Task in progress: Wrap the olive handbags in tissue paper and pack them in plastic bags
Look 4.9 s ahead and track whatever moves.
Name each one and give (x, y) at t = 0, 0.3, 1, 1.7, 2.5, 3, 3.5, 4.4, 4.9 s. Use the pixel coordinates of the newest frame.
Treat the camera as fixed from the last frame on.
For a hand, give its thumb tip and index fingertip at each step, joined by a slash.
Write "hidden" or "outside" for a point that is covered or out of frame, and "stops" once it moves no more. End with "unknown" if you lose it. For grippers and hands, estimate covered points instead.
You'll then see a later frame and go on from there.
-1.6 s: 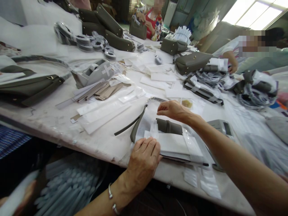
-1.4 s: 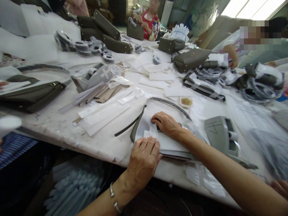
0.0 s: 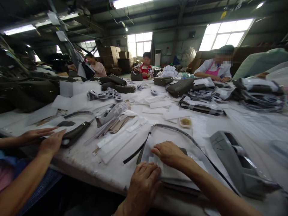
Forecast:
brown hang tag with string: hidden hidden hidden hidden hidden (130, 102) (144, 114) (150, 127) (151, 131)
left hand: (158, 177)/(163, 170) (157, 174)/(159, 175) (164, 123)/(162, 123) (167, 118)/(164, 116) (140, 106)/(138, 104) (134, 100)/(133, 100) (145, 109)/(144, 110) (149, 125)/(149, 125) (140, 149)/(146, 144)
right hand: (151, 149)/(155, 153) (142, 143)/(144, 134) (139, 144)/(144, 134) (143, 145)/(141, 141) (142, 150)/(143, 136) (143, 147)/(144, 135) (156, 128)/(158, 123) (154, 129)/(154, 129) (160, 126)/(160, 126)

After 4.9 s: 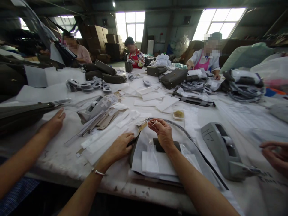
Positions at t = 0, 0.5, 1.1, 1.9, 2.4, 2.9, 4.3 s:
brown hang tag with string: (143, 126) (147, 123) (156, 123) (153, 124) (150, 125) (149, 123) hidden
left hand: (131, 145)/(138, 139) (140, 134)/(144, 122) (143, 115)/(143, 118) (145, 119)/(146, 116) (152, 125)/(150, 125) (147, 120)/(148, 126) (142, 127)/(146, 125)
right hand: (154, 120)/(154, 120) (158, 120)/(160, 119) (159, 119)/(161, 117) (154, 119)/(155, 122) (152, 120)/(154, 124) (150, 121)/(150, 121) (143, 126)/(146, 128)

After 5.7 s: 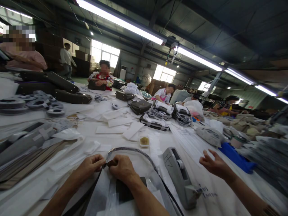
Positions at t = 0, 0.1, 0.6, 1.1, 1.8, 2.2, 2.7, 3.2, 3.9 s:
brown hang tag with string: (112, 163) (114, 160) (101, 164) (100, 164) (98, 164) (85, 162) (84, 196) stops
brown hang tag: (73, 178) (73, 178) (73, 178) (73, 178) (73, 178) (73, 178) (73, 178) (82, 167) (78, 152)
left hand: (108, 159)/(102, 165) (109, 160)/(101, 165) (104, 161)/(104, 162) (107, 159)/(106, 161) (103, 165)/(101, 169) (90, 158)/(87, 160) (91, 168)/(90, 168) (81, 171)/(75, 171) (98, 163)/(100, 157)
right hand: (112, 168)/(110, 166) (115, 164)/(113, 161) (103, 162)/(102, 163) (100, 166)/(103, 168) (105, 161)/(104, 162) (107, 165)/(103, 163) (102, 170)/(99, 173) (103, 169)/(100, 171) (110, 162)/(106, 164)

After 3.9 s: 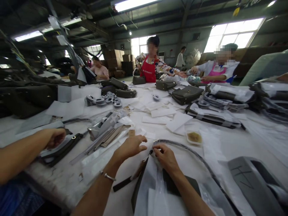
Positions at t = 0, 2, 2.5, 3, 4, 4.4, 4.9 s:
olive handbag wrapped in white tissue: (171, 195) (171, 195) (171, 195) (171, 195) outside outside outside
coiled strap in plastic wrap: (156, 98) (163, 89) (164, 156) (164, 160) (161, 156) stops
left hand: (145, 147)/(146, 142) (164, 91)/(158, 90) (163, 161)/(164, 155) (155, 171)/(160, 166) (161, 149)/(161, 146) (160, 151)/(159, 148) (160, 151)/(160, 150)
right hand: (155, 149)/(152, 149) (152, 157)/(149, 148) (174, 133)/(171, 129) (173, 156)/(165, 144) (164, 150)/(162, 141) (164, 152)/(161, 148) (164, 152)/(162, 150)

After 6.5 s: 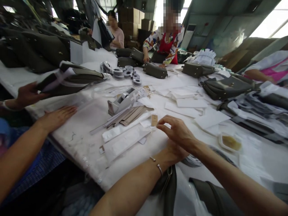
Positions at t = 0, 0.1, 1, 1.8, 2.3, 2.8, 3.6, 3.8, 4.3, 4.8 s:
olive handbag wrapped in white tissue: (207, 199) (207, 199) (207, 199) (207, 199) (207, 199) (207, 199) (207, 199) (207, 199) (207, 199) outside
coiled strap in plastic wrap: hidden hidden hidden hidden (190, 147) (187, 146) (195, 148) (193, 149) (195, 150) (201, 153)
brown paper strip: hidden hidden (135, 116) (140, 115) (229, 126) (206, 155) (196, 141) (197, 139) (201, 135) (204, 131)
right hand: (158, 125)/(158, 128) (140, 121)/(139, 123) (130, 119)/(130, 121) (134, 114)/(138, 114) (226, 126)/(221, 128) (215, 167)/(217, 166) (202, 148)/(195, 146) (194, 144)/(188, 140) (201, 146)/(194, 139) (204, 150)/(196, 146)

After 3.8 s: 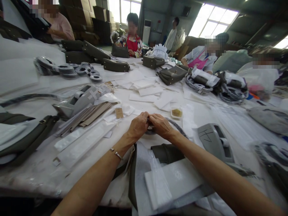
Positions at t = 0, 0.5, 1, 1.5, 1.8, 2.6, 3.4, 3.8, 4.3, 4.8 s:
olive handbag wrapped in white tissue: (168, 173) (168, 173) (169, 172) (172, 176) (175, 181) (170, 177) (172, 181) (170, 178) (166, 174) (166, 174)
coiled strap in plastic wrap: (151, 127) (150, 126) (152, 127) (156, 128) (159, 138) (154, 142) (153, 140) (153, 142) (152, 140) (148, 140)
brown paper strip: (151, 118) (152, 114) (153, 110) (158, 114) (165, 126) (157, 134) hidden hidden hidden hidden
left hand: (147, 120)/(149, 118) (145, 113)/(145, 123) (156, 114)/(151, 118) (157, 120)/(155, 123) (165, 135)/(158, 129) (159, 141)/(156, 137) (157, 135)/(153, 131) (157, 135)/(154, 131) (153, 136)/(151, 131) (149, 135)/(149, 131)
right hand: (151, 122)/(146, 121) (152, 122)/(147, 118) (153, 123)/(148, 122) (155, 128)/(158, 121) (161, 137)/(163, 130) (159, 136)/(155, 137) (158, 146)/(152, 130) (157, 139)/(153, 131) (154, 134)/(150, 130) (156, 133)/(154, 125)

